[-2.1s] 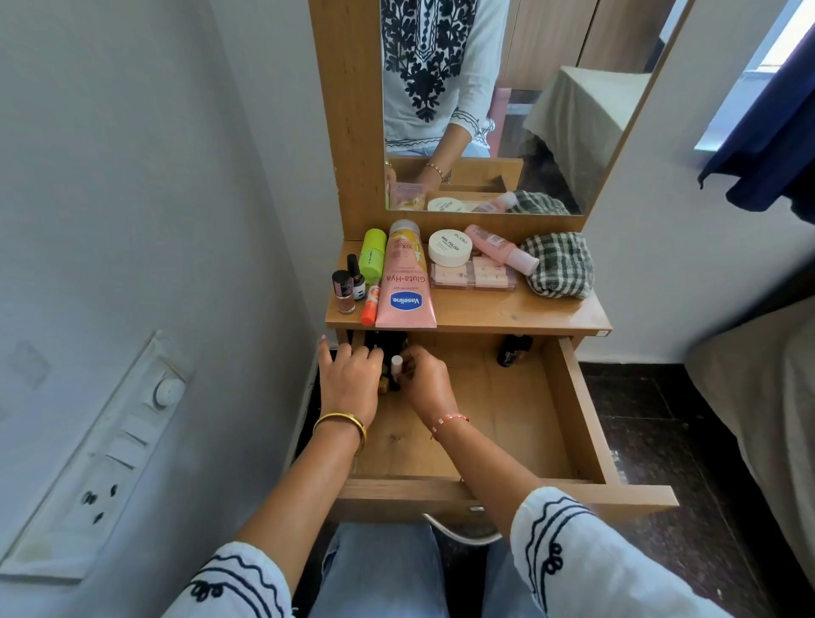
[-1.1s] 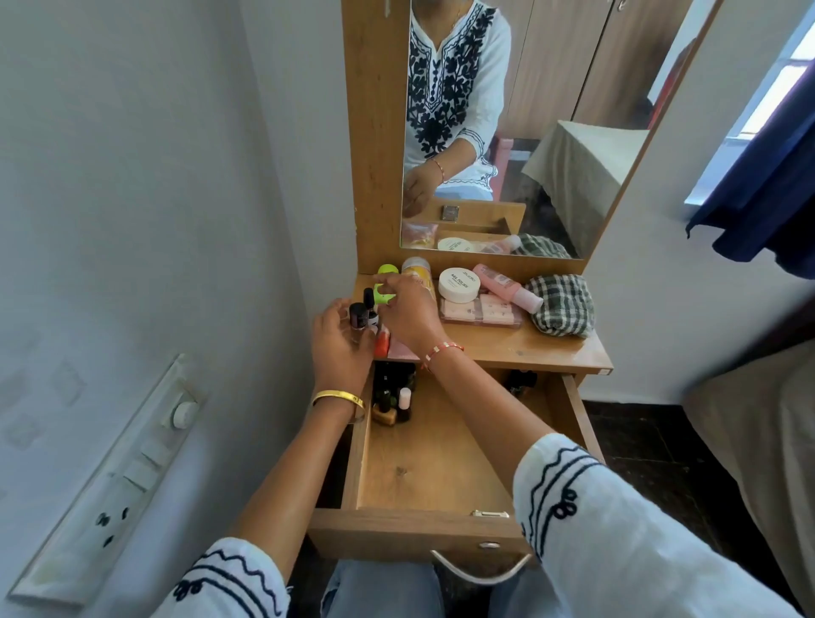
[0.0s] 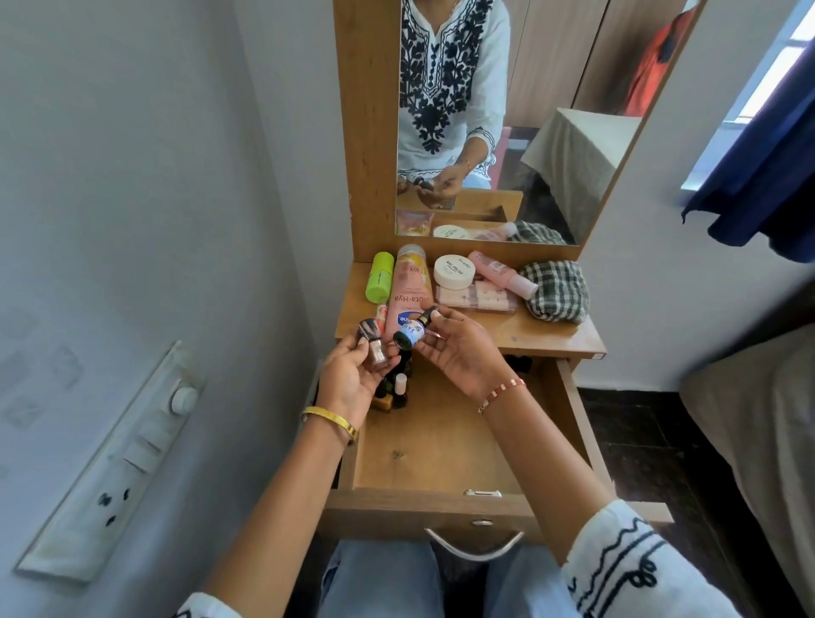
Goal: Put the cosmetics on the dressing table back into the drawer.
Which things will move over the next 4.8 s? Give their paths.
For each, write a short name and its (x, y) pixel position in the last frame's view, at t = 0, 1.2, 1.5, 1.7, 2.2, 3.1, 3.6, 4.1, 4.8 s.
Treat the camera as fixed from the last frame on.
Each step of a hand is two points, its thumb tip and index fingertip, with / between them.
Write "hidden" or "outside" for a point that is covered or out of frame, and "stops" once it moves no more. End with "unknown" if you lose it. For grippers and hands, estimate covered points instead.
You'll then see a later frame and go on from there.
pinkish-brown nail polish with black cap: (373, 345) hidden hidden hidden hidden hidden hidden (378, 409) (378, 409)
black bottle with blue label: (414, 329) (435, 405) (436, 408) (438, 408) (435, 410) (431, 414) (431, 415) (392, 442) (371, 450)
left hand: (367, 342)/(377, 323) (376, 395)/(382, 382) (376, 393)/(382, 376) (377, 392)/(384, 371) (402, 392)/(406, 384) (415, 413)/(434, 410) (416, 417)/(428, 406) (334, 398)/(345, 386) (345, 404)/(354, 386)
right hand: (428, 316)/(420, 309) (445, 387)/(445, 382) (446, 390)/(446, 383) (449, 390)/(448, 384) (451, 394)/(442, 380) (439, 389)/(441, 382) (433, 397)/(432, 389) (389, 436)/(390, 422) (369, 449)/(366, 427)

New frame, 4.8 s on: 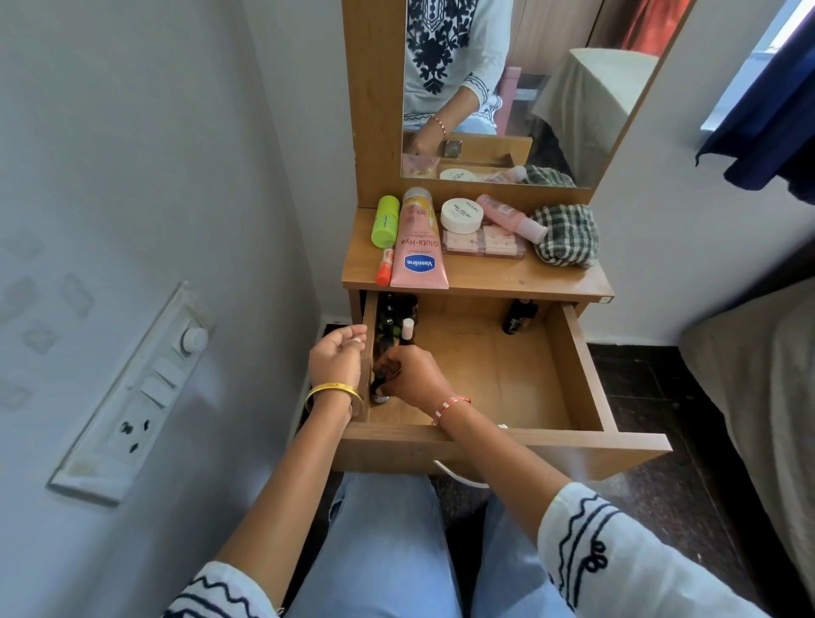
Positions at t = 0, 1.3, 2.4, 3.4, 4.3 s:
red and pink lip balm: (385, 268) (385, 264) (415, 292) hidden hidden
left hand: (354, 343)/(362, 327) (386, 279)/(390, 261) (392, 300)/(397, 285) (502, 335)/(504, 327) (511, 333)/(507, 314)
right hand: (378, 386)/(375, 367) (416, 276)/(414, 267) (435, 286)/(434, 269) (552, 317)/(545, 318) (554, 312)/(547, 314)

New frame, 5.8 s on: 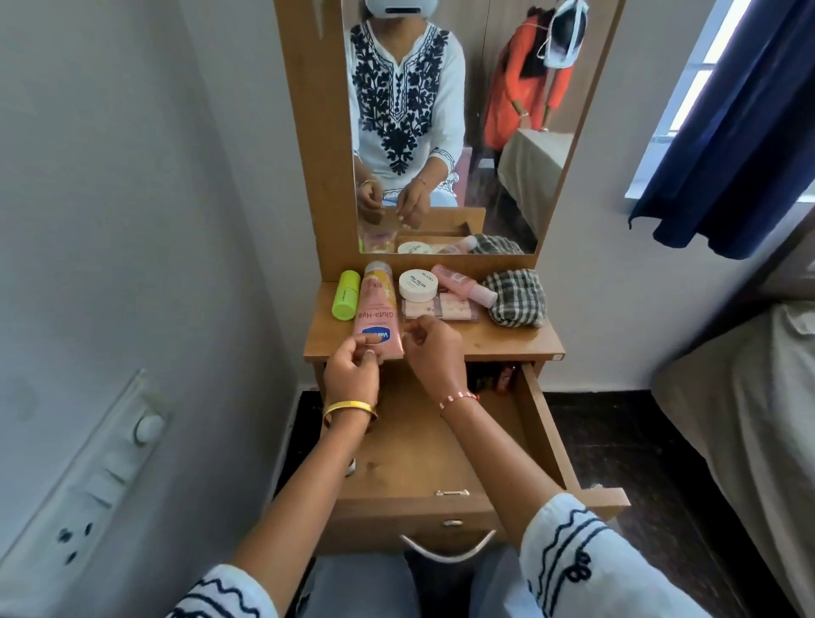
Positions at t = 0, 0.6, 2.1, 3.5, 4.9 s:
lime green bottle: (346, 294) (348, 288) (392, 309) (431, 371) (460, 414)
round white cream jar: (418, 285) (418, 285) (417, 283) (471, 364) (489, 407)
left hand: (368, 352)/(377, 342) (360, 293)/(349, 295) (379, 298)/(408, 312) (430, 366)/(434, 364) (468, 431)/(450, 404)
right hand: (408, 332)/(409, 328) (396, 314)/(397, 311) (423, 293)/(430, 272) (467, 365)/(461, 361) (481, 390)/(476, 386)

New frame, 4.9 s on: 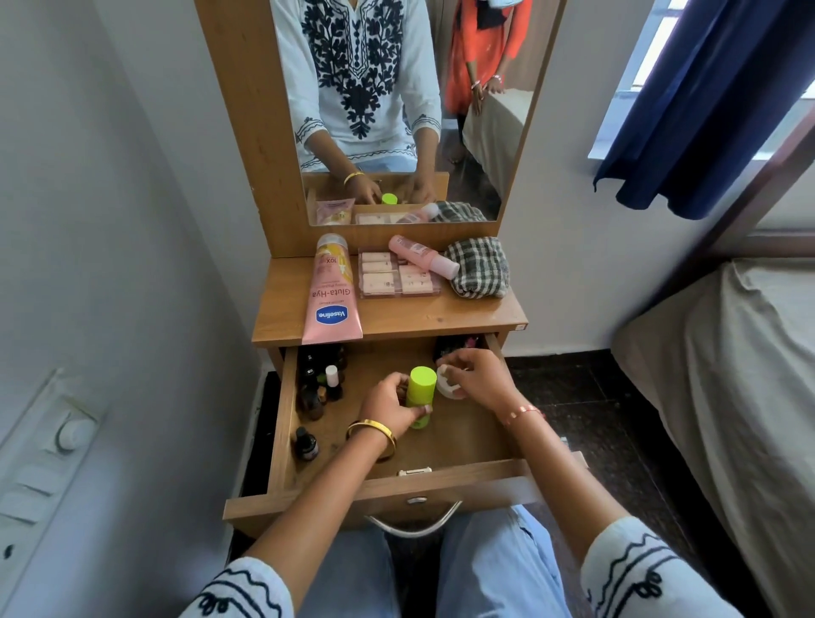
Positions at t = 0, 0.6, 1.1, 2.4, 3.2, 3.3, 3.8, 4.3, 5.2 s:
lime green bottle: (420, 394) (483, 387) stops
clear case of pink press-on nails: (399, 275) (399, 275) (399, 275) (393, 286) (403, 295) (407, 301) (414, 321) (406, 339) (412, 358)
small pink spray bottle: (423, 257) (423, 257) (423, 257) (423, 257) (430, 259) (432, 258) (437, 259) (436, 287) (434, 293)
left hand: (431, 408)/(413, 381) (423, 399)/(419, 378) (425, 399)/(427, 380) (364, 316)/(361, 288) (396, 347)/(401, 304) (393, 366)/(401, 329) (403, 343)/(407, 329) (384, 362)/(388, 343) (370, 364)/(343, 336)
right hand: (443, 366)/(438, 361) (482, 380)/(483, 357) (477, 383)/(477, 364) (407, 317)/(403, 295) (450, 274)/(452, 268) (450, 273)/(453, 268) (450, 275)/(455, 267) (448, 303)/(456, 296) (447, 340)/(443, 329)

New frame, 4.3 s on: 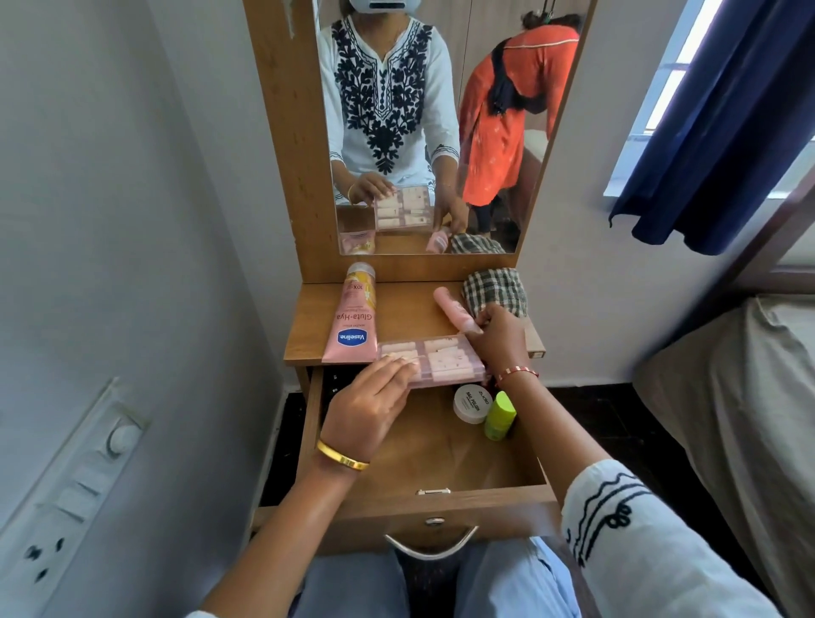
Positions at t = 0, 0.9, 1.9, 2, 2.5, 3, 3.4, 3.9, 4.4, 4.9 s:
clear case of pink press-on nails: (430, 361) (434, 378) (416, 435) (416, 435) (413, 431) (408, 397) (408, 392) (409, 401) stops
small pink spray bottle: (457, 313) (455, 319) (455, 319) (455, 319) (455, 319) (455, 319) (455, 319) (455, 319) (452, 316) (440, 353)
left hand: (408, 382)/(411, 365) (395, 384)/(369, 357) (379, 449)/(375, 442) (378, 447)/(374, 440) (391, 443)/(398, 427) (391, 409)/(399, 404) (392, 407)/(398, 399) (390, 424)/(403, 399) (403, 388)/(413, 376) (383, 369)/(383, 363)
right hand: (469, 329)/(476, 323) (467, 364)/(463, 353) (437, 427)/(452, 420) (439, 430)/(455, 422) (441, 451)/(429, 413) (442, 403)/(431, 400) (441, 401)/(431, 394) (445, 409)/(431, 399) (461, 335)/(477, 323) (465, 374)/(460, 366)

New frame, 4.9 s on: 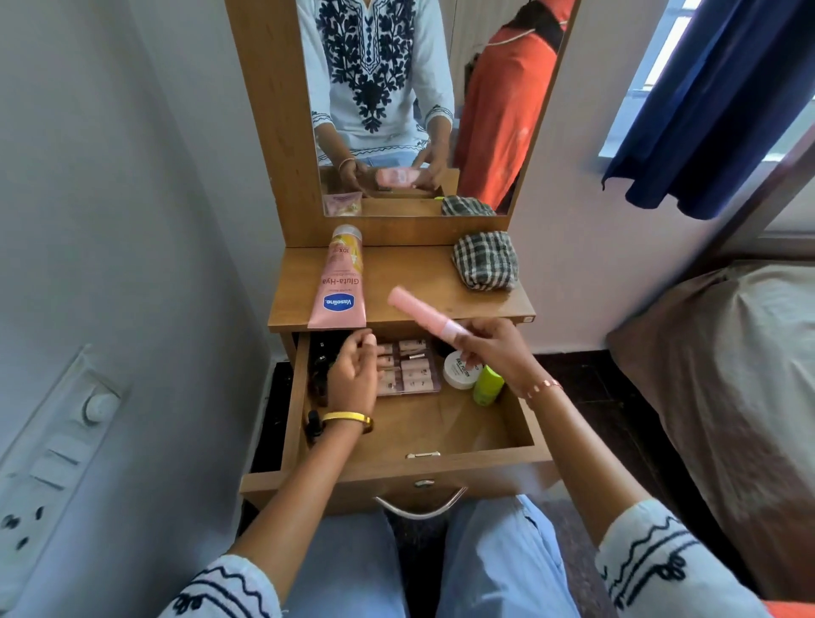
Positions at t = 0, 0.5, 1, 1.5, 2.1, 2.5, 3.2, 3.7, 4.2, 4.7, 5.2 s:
small pink spray bottle: (429, 317) (418, 390) (414, 405) stops
pink Vaseline lotion tube: (340, 278) (340, 278) (340, 278) (340, 278) (342, 276) (349, 279) (407, 369) (428, 428) (430, 434) stops
left hand: (371, 334)/(371, 328) (398, 377)/(395, 366) (399, 411)/(394, 391) (391, 402)/(392, 389) (335, 310)/(333, 294) (332, 321)/(332, 298) (337, 343)/(338, 353) (382, 409)/(376, 426) (394, 426)/(387, 434) (400, 426)/(400, 418) (407, 420)/(409, 414)
right hand: (455, 338)/(449, 330) (445, 398)/(439, 374) (447, 399)/(441, 386) (441, 399)/(437, 377) (370, 305)/(376, 302) (367, 307)/(365, 302) (449, 358)/(445, 351) (467, 413)/(470, 407) (477, 409)/(480, 402) (487, 405)/(488, 406) (458, 419)/(458, 413)

